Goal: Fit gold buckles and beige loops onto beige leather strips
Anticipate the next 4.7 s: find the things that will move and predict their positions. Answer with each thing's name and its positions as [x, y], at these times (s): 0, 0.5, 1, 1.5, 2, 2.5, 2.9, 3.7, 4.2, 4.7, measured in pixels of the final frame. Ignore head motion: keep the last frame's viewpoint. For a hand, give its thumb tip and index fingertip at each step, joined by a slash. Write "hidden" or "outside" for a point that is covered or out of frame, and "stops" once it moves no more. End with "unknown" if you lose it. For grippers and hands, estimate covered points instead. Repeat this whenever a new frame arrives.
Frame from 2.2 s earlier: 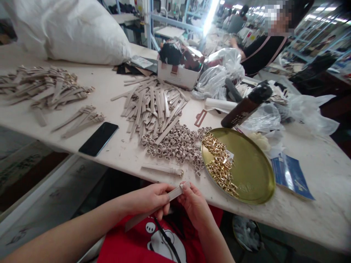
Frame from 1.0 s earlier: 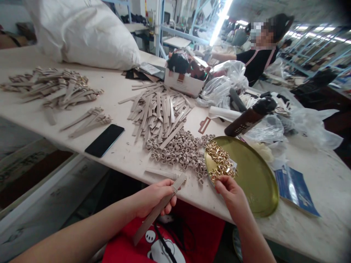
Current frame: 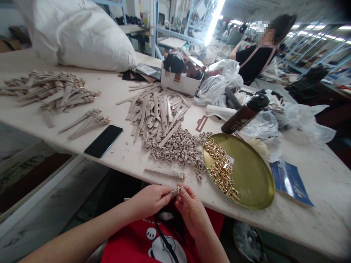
beige leather strip: [170, 194] [170, 196] [176, 192] [178, 196] [176, 189] [178, 187] [177, 190] [172, 194] [171, 199] [171, 203]
gold buckle: [179, 190] [178, 192] [174, 192] [174, 193] hidden hidden hidden [168, 188] [180, 195] hidden
small beige loop: hidden hidden hidden hidden hidden [199, 177] [185, 189] [175, 196] [172, 200] [173, 205]
left hand: [175, 196]/[171, 206] [176, 200]/[173, 204] [177, 193]/[174, 201] [181, 201]/[170, 204] [179, 192]/[173, 197] [181, 188]/[175, 194] [179, 191]/[177, 199] [177, 199]/[176, 190] [176, 196]/[171, 197] [174, 210]/[177, 205]
right hand: [181, 189]/[180, 186] [182, 192]/[181, 197] [183, 189]/[180, 194] [180, 201]/[180, 205] [219, 171]/[217, 173] [198, 179]/[198, 179] [186, 188]/[185, 186] [177, 198]/[171, 193] [175, 200]/[181, 199] [175, 203]/[174, 201]

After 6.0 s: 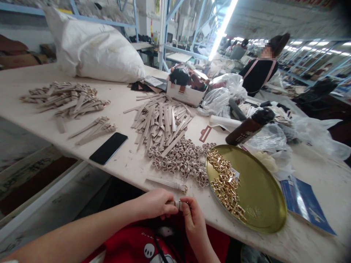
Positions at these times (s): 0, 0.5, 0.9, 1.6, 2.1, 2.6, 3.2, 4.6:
beige leather strip: [175, 205] [177, 206] [178, 209] [178, 191] [170, 192] stops
beige leather strip: [173, 144] [173, 144] [173, 144] [173, 144] [174, 141] [175, 215] [166, 221] [171, 208]
gold buckle: [180, 205] [182, 209] [188, 208] [190, 191] [192, 194] stops
small beige loop: [178, 219] [180, 212] [182, 207] [185, 199] [187, 193] hidden hidden hidden
left hand: [177, 211]/[174, 216] [175, 212]/[169, 222] [178, 210]/[172, 212] [174, 194]/[176, 189] [174, 144]/[172, 144] [171, 218]/[169, 216] [178, 217]/[182, 211] [174, 195]/[172, 196]
right hand: [184, 204]/[181, 203] [185, 210]/[181, 208] [184, 211]/[183, 212] [192, 192]/[190, 192] [198, 194]/[199, 189] [207, 199]/[202, 196] [217, 181]/[215, 177] [219, 185]/[220, 185]

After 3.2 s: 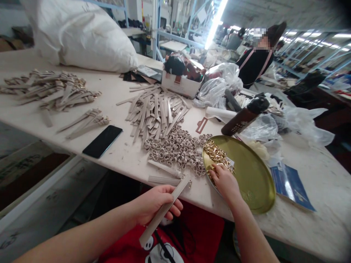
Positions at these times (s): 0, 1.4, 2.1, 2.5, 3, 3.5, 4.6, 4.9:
beige leather strip: [165, 208] [170, 195] [160, 215] [168, 194] [169, 207] [172, 211] [176, 188] [174, 192]
gold buckle: hidden [217, 173] [189, 204] [187, 184] [187, 203] [186, 206] hidden hidden
left hand: [177, 204]/[181, 199] [173, 184]/[170, 185] [183, 203]/[186, 204] [177, 189]/[176, 197] [179, 202]/[174, 214] [180, 208]/[175, 217] [180, 187]/[179, 196] [177, 191]/[177, 199]
right hand: [213, 170]/[211, 166] [216, 173]/[217, 173] [189, 195]/[187, 194] [190, 186]/[188, 180] [188, 194]/[183, 186] [186, 200]/[183, 199] [196, 180]/[195, 187] [190, 186]/[191, 183]

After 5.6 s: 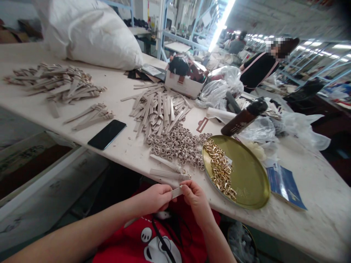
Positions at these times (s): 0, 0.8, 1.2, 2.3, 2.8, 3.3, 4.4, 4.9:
beige leather strip: [167, 197] [164, 196] [165, 201] [171, 186] [168, 190] [169, 199] [174, 191] [175, 194]
gold buckle: hidden hidden hidden [185, 182] [183, 186] [172, 199] [170, 192] [171, 193]
small beige loop: [181, 188] [175, 190] [175, 195] hidden hidden hidden hidden hidden
left hand: [175, 195]/[175, 203] [179, 190]/[178, 177] [176, 197]/[175, 184] [171, 186]/[168, 195] [168, 190]/[165, 199] [171, 203]/[170, 207] [174, 197]/[172, 201] [174, 197]/[169, 204]
right hand: [182, 185]/[182, 187] [175, 186]/[177, 186] [179, 188]/[180, 191] [188, 183]/[185, 175] [186, 187]/[183, 178] [173, 202]/[170, 189] [175, 195]/[171, 189] [178, 196]/[176, 197]

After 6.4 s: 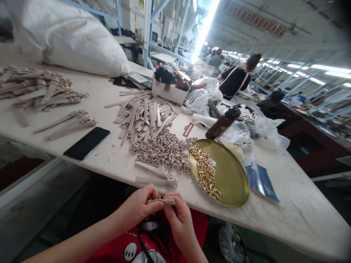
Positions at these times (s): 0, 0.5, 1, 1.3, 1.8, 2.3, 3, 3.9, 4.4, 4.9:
beige leather strip: [162, 201] [163, 182] [163, 189] [164, 194] [161, 204] [162, 198] [155, 228] [160, 183] [157, 181] hidden
beige strip with gold buckle: [154, 170] [154, 170] [154, 170] [154, 170] [154, 170] [154, 170] [154, 170] [154, 170] [160, 175] hidden
gold buckle: [159, 197] hidden hidden hidden hidden [174, 195] hidden [171, 179] hidden hidden
small beige loop: hidden [185, 172] [169, 187] [164, 194] [163, 203] [167, 196] hidden hidden hidden hidden
left hand: [164, 204]/[160, 204] [166, 183]/[163, 190] [167, 190]/[166, 198] [162, 197]/[164, 193] [162, 203]/[157, 198] [162, 203]/[164, 200] [157, 229]/[159, 225] [159, 182]/[162, 176] [153, 172]/[153, 172] unknown
right hand: [166, 205]/[162, 209] [187, 172]/[186, 175] [170, 187]/[171, 186] [169, 195]/[167, 195] [163, 203]/[160, 204] [166, 195]/[168, 193] [161, 226]/[158, 229] [171, 181]/[170, 177] unknown

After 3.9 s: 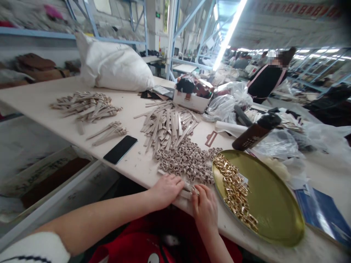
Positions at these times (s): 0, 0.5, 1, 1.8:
beige strip with gold buckle: [174, 179] [182, 185] hidden hidden
left hand: [182, 193]/[185, 187] [176, 182]/[176, 181] unknown

